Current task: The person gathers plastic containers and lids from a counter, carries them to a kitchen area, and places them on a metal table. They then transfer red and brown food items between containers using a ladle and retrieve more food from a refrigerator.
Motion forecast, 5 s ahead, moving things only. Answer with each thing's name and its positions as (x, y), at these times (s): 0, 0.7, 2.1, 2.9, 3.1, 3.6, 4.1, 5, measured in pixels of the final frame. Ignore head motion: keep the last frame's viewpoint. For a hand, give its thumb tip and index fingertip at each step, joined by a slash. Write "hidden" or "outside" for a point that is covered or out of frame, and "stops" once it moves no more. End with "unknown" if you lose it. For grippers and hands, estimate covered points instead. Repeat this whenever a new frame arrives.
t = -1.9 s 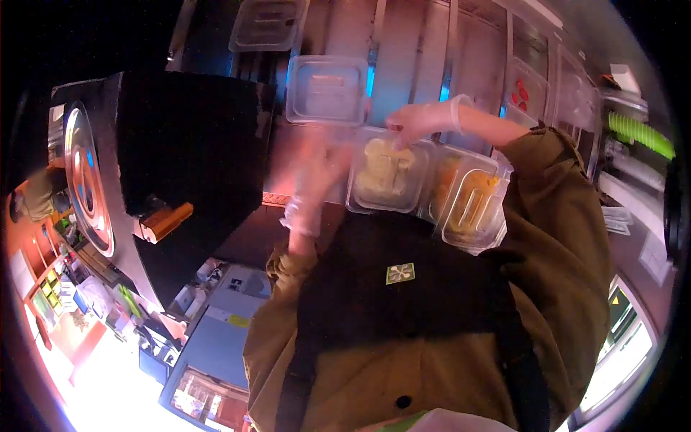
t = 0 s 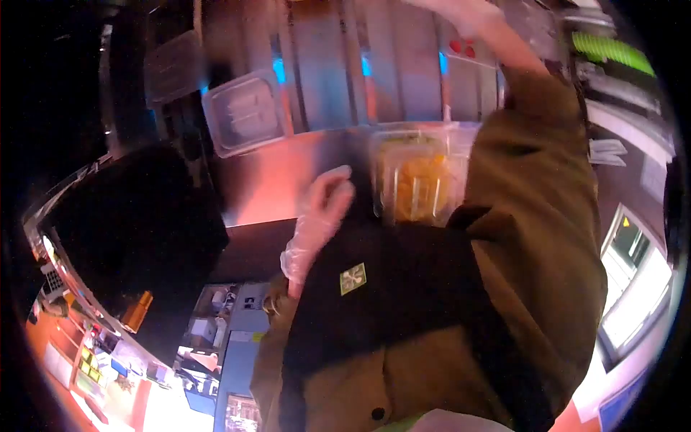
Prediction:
lidded container of pale yellow fruit: hidden outside (318, 16) (321, 28) stops
lidded container of orange slices: (419, 188) (424, 193) outside outside stops
lidded container of lime slices: (405, 145) (405, 145) (405, 145) (405, 145) (405, 145) (408, 178) (333, 101) (347, 97)
left hand: (349, 193)/(341, 172) (396, 180)/(377, 167) (307, 33)/(313, 36) (311, 57)/(319, 56) (327, 57)/(331, 64) (377, 167)/(371, 155) (324, 66)/(324, 55) (366, 118)/(364, 87)
right hand: outside (475, 177)/(470, 170) outside outside (458, 69)/(458, 64) (426, 150)/(424, 133) (372, 101)/(376, 102) (436, 85)/(439, 89)

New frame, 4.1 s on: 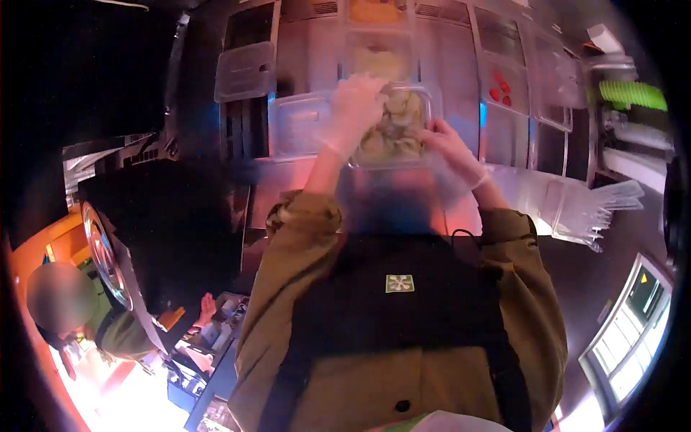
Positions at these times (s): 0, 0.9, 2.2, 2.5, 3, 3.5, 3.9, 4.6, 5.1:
small square clear lid: hidden hidden hidden hidden (600, 216) (635, 235) (604, 191) (517, 87) (513, 93)
left hand: (383, 97)/(385, 87) (411, 151)/(413, 122) (512, 161)/(517, 147) (522, 174)/(520, 162) (615, 197)/(621, 162) (622, 194)/(620, 182) (614, 166)/(611, 165) (526, 84)/(534, 67) (526, 74)/(522, 59)
right hand: (420, 135)/(423, 136) (475, 130)/(477, 133) (604, 241)/(610, 239) (606, 216)/(604, 211) (616, 222)/(618, 214) (648, 251)/(650, 250) (626, 224)/(624, 220) (587, 204)/(586, 192) (590, 252)/(585, 244)

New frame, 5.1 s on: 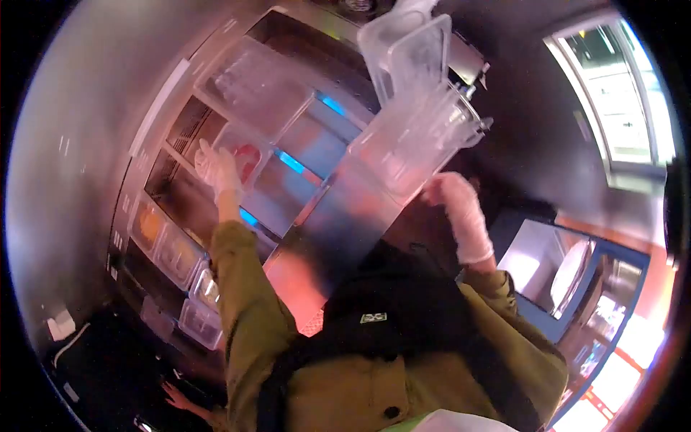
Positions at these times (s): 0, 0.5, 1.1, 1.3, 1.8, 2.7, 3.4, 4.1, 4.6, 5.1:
long clear container with a row of small lids: (256, 89) (256, 89) (255, 89) (258, 87) (258, 81) (275, 221) (408, 387) outside outside outside
long clear plastic container: (412, 146) (412, 141) (433, 141) (431, 142) (431, 143) (433, 144) (413, 275) (362, 411) outside outside
pair of large clear lids: (406, 65) (399, 56) (412, 48) (402, 55) (387, 65) (370, 75) (306, 283) outside outside outside
bunch of medium clear lids: (437, 121) (440, 117) (445, 112) (443, 111) (440, 106) (438, 123) (396, 278) (342, 431) outside outside
left hand: (216, 144)/(203, 140) (313, 131)/(289, 121) (298, 113)/(289, 119) (299, 110)/(289, 115) (298, 118)/(282, 124) (323, 292)/(316, 278) (448, 377)/(432, 376) (440, 418)/(435, 416) outside outside
right hand: (446, 183)/(432, 182) (420, 164)/(419, 157) (453, 146)/(444, 146) (455, 144)/(446, 140) (455, 139)/(445, 131) (457, 152)/(451, 146) (429, 288)/(417, 283) (354, 423)/(352, 421) outside outside

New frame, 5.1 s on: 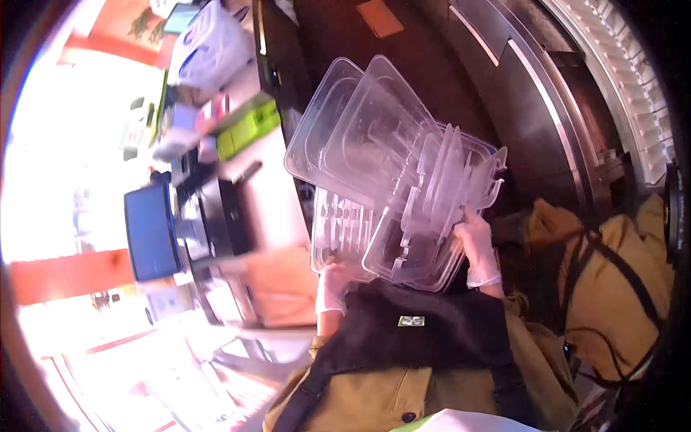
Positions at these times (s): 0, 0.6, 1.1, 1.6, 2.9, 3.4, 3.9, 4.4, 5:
long clear container with a row of small lids: (345, 224) (291, 25) outside outside outside outside outside outside outside
long clear plastic container: (426, 221) (369, 8) outside outside outside outside outside outside outside
pair of large clear lids: (362, 132) outside outside outside outside outside outside outside hidden
bunch of medium clear lids: (448, 184) outside outside outside outside outside outside outside hidden
left hand: (347, 269)/(350, 269) (281, 67)/(285, 66) (275, 7)/(277, 6) outside outside outside outside outside outside
right hand: (459, 226)/(454, 214) (387, 2)/(389, 5) outside outside outside outside outside outside outside

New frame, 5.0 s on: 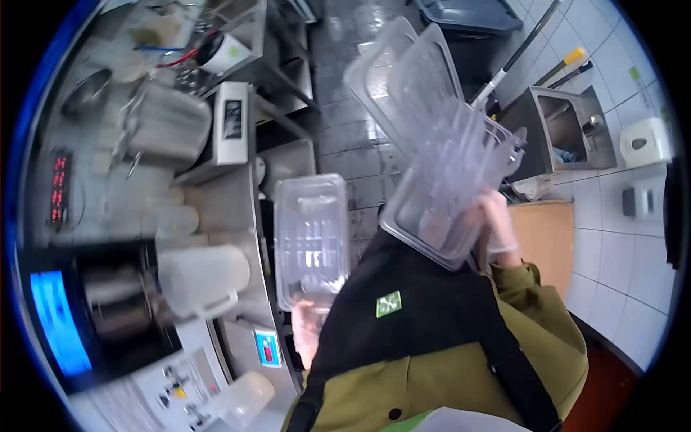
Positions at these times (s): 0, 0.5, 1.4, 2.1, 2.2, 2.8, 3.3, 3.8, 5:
long clear container with a row of small lids: (312, 242) (299, 93) outside (272, 8) (272, 7) (280, 15) stops
long clear plastic container: (445, 200) (377, 12) outside outside outside outside outside stops
pair of large clear lids: (408, 89) outside outside outside outside outside outside outside outside
bunch of medium clear lids: (470, 160) outside outside outside outside outside outside outside outside
left hand: (308, 303)/(309, 295) (270, 63)/(274, 66) outside outside outside outside outside outside outside
right hand: (480, 201)/(474, 198) (397, 3)/(392, 3) outside outside outside outside outside outside outside

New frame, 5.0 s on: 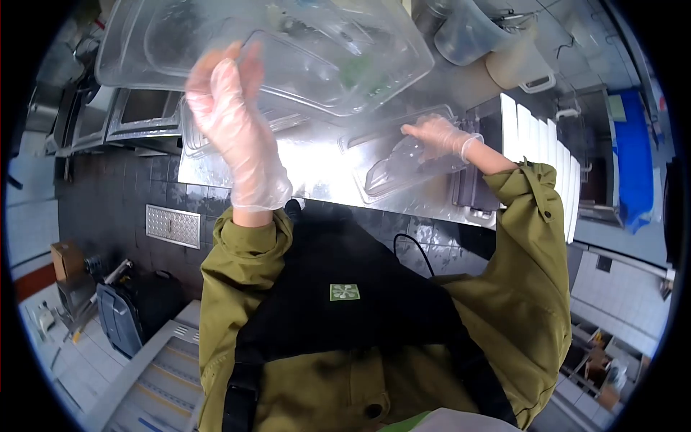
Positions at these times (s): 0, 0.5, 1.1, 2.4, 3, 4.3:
pair of large clear lids: (265, 45) (318, 76) (309, 89) (201, 92) (59, 185) hidden
bunch of medium clear lids: (410, 165) (423, 147) (427, 132) (418, 117) (148, 120) (79, 61)
left hand: (227, 63)/(218, 55) (279, 90)/(267, 83) (257, 102)/(247, 94) (176, 116)/(176, 111) (52, 214)/(53, 209) unknown
right hand: (422, 156)/(408, 131) (434, 143)/(419, 121) (454, 124)/(443, 103) (443, 106)/(424, 103) (173, 125)/(168, 121) (80, 76)/(90, 65)

